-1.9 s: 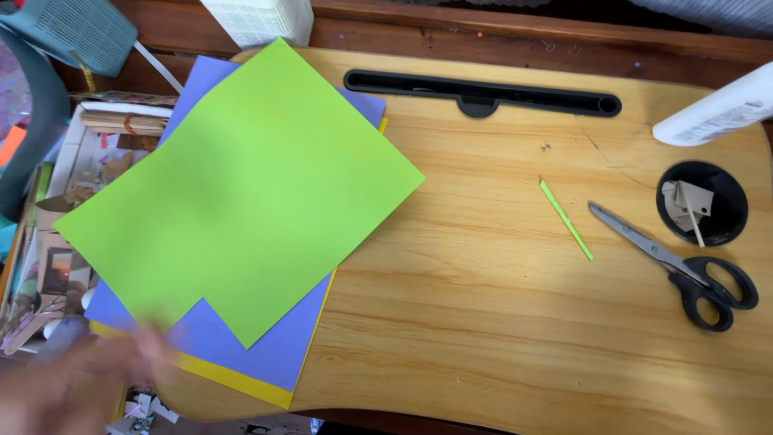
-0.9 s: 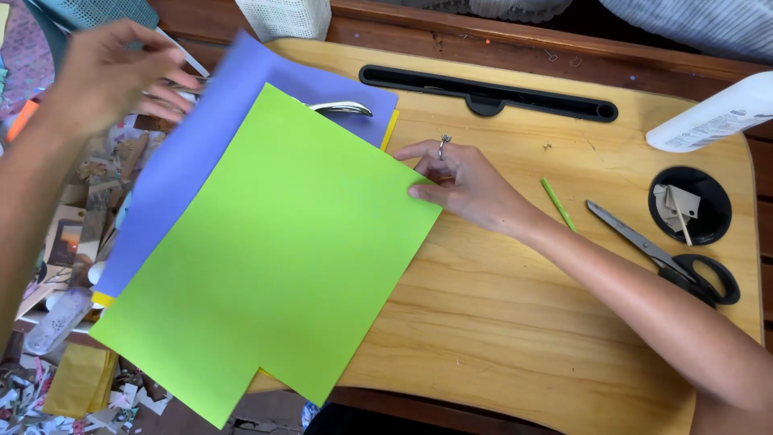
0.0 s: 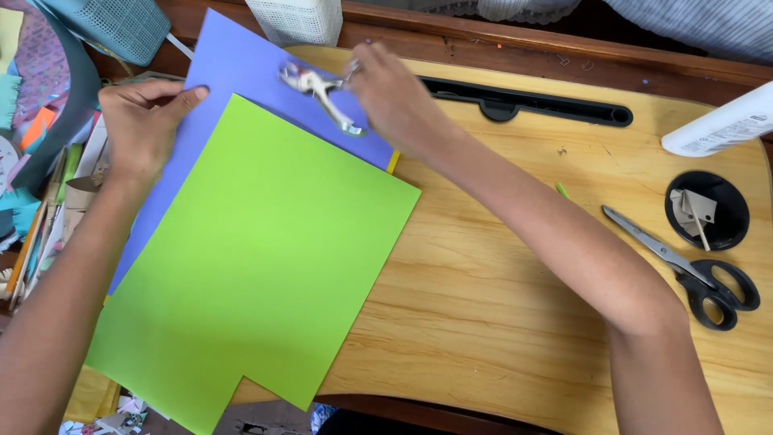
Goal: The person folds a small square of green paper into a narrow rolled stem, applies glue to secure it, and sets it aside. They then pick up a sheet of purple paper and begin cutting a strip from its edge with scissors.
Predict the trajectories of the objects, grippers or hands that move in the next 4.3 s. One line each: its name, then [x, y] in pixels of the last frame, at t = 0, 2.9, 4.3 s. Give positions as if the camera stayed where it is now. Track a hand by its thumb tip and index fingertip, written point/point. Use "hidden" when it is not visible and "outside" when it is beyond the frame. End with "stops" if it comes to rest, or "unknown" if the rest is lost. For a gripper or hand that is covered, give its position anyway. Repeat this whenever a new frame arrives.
purple paper sheet: [236, 85] [297, 152] [352, 209]
black-handled scissors: [686, 268] [699, 270] [613, 213]
left hand: [204, 88]/[195, 83] [179, 219]/[174, 168] [285, 130]/[269, 113]
right hand: [364, 91]/[358, 85] [682, 278]/[671, 240] [606, 240]/[624, 231]

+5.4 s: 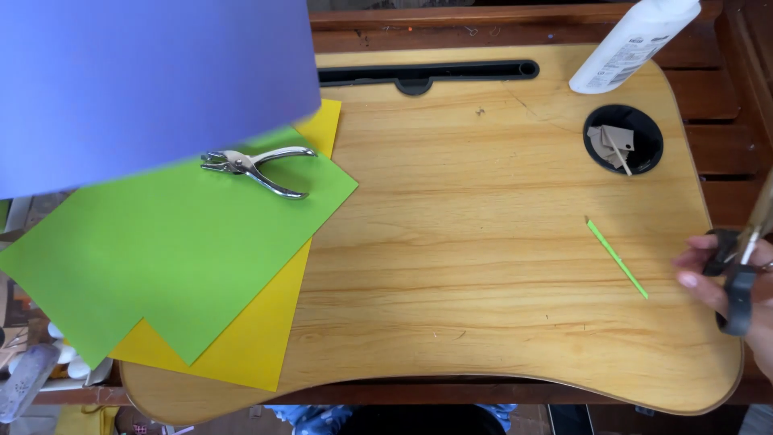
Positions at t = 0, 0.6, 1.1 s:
purple paper sheet: [151, 79] [316, 159] [397, 174]
black-handled scissors: [744, 256] [765, 298] hidden
left hand: [75, 79]/[62, 23] [201, 195]/[201, 163] [296, 209]/[285, 169]
right hand: [682, 273]/[696, 240] [735, 338]/[711, 273] unknown

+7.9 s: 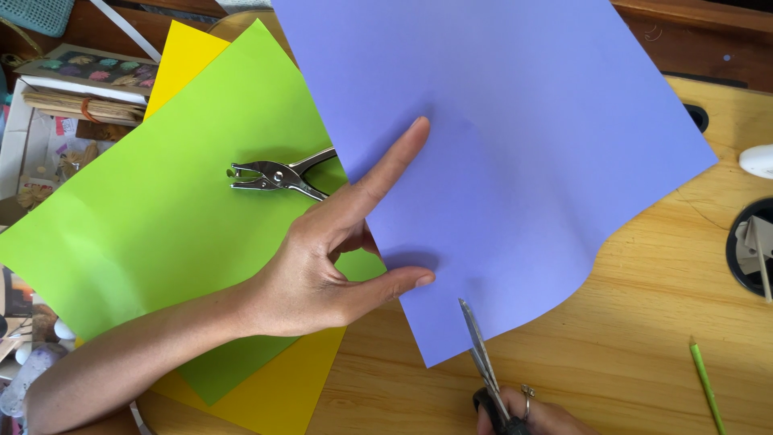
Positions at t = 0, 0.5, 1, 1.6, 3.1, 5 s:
purple paper sheet: [493, 139] [493, 136] [489, 139] [486, 145] [491, 158] [509, 197]
black-handled scissors: [490, 384] hidden hidden [491, 375] [487, 363] hidden
left hand: [430, 274]/[410, 135] [427, 284]/[412, 133] [417, 279]/[410, 133] [420, 288]/[412, 145] [431, 323]/[429, 183] [375, 279]/[366, 186]

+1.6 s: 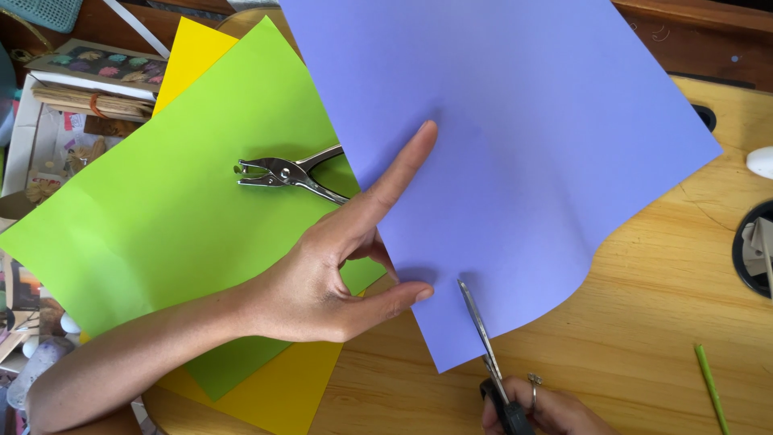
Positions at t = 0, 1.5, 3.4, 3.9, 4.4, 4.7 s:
purple paper sheet: [498, 143] [501, 156] [518, 195] [525, 218] [528, 229] [526, 216]
black-handled scissors: [495, 375] [492, 361] hidden hidden [464, 375] [463, 367]
left hand: [429, 285]/[423, 142] [439, 320]/[439, 180] [383, 276]/[375, 183] [394, 308]/[381, 196] [394, 321]/[383, 200] [402, 332]/[386, 211]
right hand: [494, 433]/[491, 427] [485, 420]/[490, 426] unknown

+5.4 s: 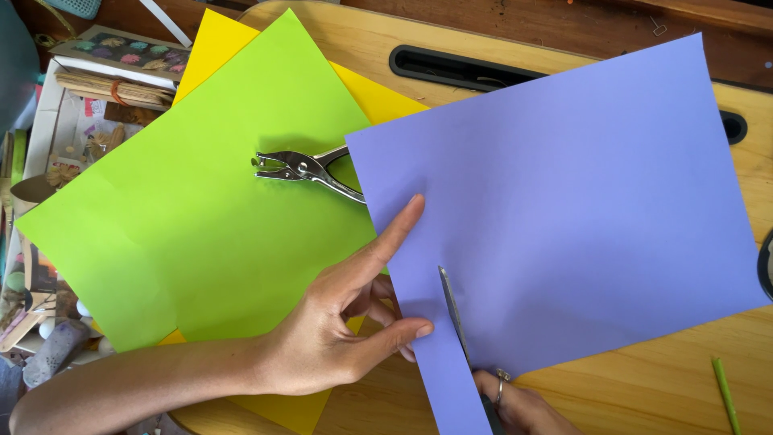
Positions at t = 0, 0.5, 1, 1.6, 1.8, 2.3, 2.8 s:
purple paper sheet: [556, 217] [560, 217] [554, 222] [558, 235] [563, 239] [561, 212] [553, 200]
black-handled scissors: [471, 369] [470, 366] [518, 378] [586, 313] [587, 294] [603, 270] [602, 260]
left hand: [427, 331]/[415, 207] [427, 329]/[415, 209] [415, 333]/[418, 203] [423, 357]/[443, 200] [424, 347]/[449, 200] [430, 340]/[478, 194] [428, 328]/[492, 211]
right hand: [469, 410]/[453, 401] [459, 428]/[442, 400] [524, 410]/[502, 409] [644, 359]/[590, 352] [650, 333]/[604, 330] [669, 314]/[624, 298] [668, 307]/[643, 288]

